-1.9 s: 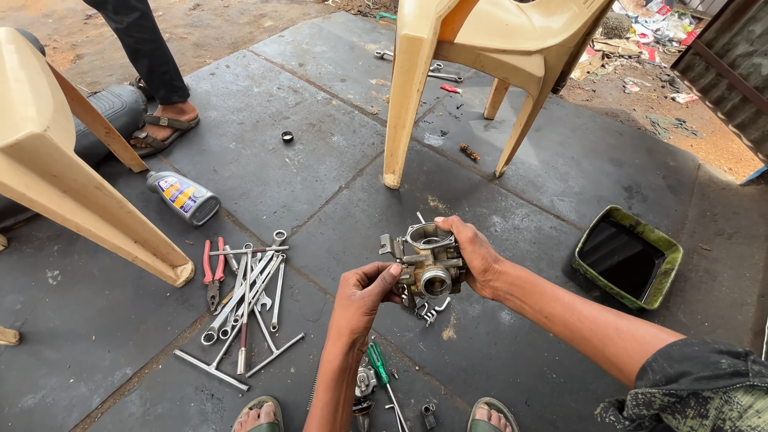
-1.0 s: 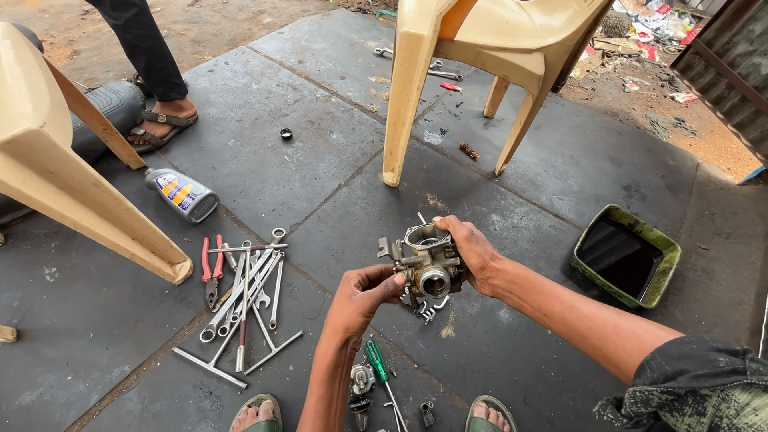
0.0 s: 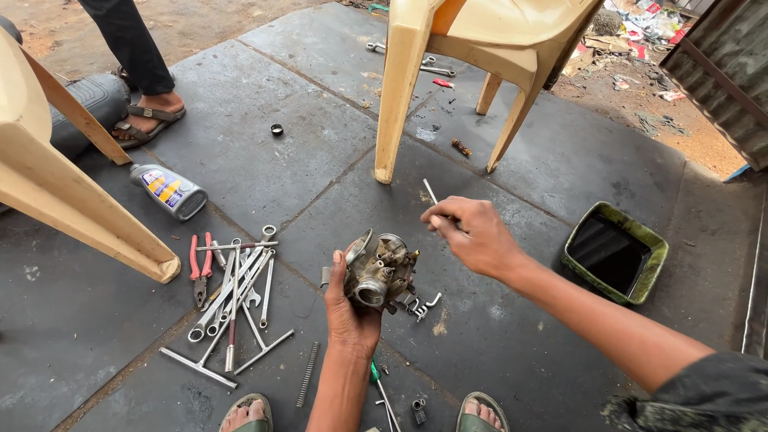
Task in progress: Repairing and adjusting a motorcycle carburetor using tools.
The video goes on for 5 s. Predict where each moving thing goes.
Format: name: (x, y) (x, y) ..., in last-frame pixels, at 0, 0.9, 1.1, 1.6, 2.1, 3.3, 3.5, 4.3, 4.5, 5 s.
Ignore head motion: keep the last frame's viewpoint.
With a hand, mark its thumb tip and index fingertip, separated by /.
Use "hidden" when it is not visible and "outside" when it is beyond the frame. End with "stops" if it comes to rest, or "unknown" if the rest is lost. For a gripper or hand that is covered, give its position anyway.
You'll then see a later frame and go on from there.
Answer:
metal motorcycle carburetor: (378, 275) (372, 271) (365, 275) (364, 280) (366, 281) (367, 279) (369, 276) (361, 274) stops
silver L-shaped hex key: (437, 204) (407, 276) (411, 290) hidden hidden (403, 301) (400, 297) (418, 277) (416, 281) (410, 292)
left hand: (337, 254)/(363, 241) (331, 254)/(353, 244) (321, 261)/(341, 250) (317, 261)/(341, 242) (318, 260)/(338, 244) (322, 257)/(339, 248) (325, 254)/(340, 248) (318, 256)/(331, 250) stops
right hand: (433, 223)/(425, 228) (421, 281)/(423, 282) (428, 292)/(431, 294) (410, 303)/(422, 308) (418, 312)/(426, 317) (424, 310)/(431, 311) (418, 308)/(426, 309) (420, 284)/(421, 289) (416, 285)/(417, 286) (418, 292)/(418, 295)

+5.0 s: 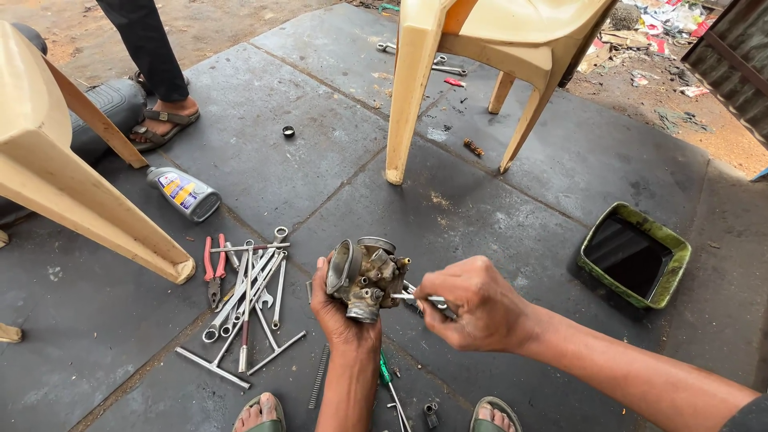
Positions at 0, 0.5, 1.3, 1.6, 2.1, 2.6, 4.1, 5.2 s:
metal motorcycle carburetor: (364, 277) (363, 283) (369, 287) (370, 291) (366, 289) (372, 289) (410, 286) (440, 299)
silver L-shaped hex key: (416, 298) (427, 289) (432, 299) (423, 321) (412, 305) (398, 306) (439, 278) (437, 256)
left hand: (321, 261)/(335, 253) (310, 261)/(358, 244) (322, 259)/(366, 248) (323, 261)/(356, 253) (319, 261)/(361, 250) (326, 260)/(357, 253) (367, 265)/(391, 264) (380, 285)/(431, 282)
right hand: (424, 297)/(425, 301) (428, 297)/(428, 296) (452, 302)/(449, 304) (444, 322)/(450, 324) (429, 313)/(431, 314) (409, 318)/(414, 319) (428, 249)/(425, 249) (443, 236)/(442, 244)

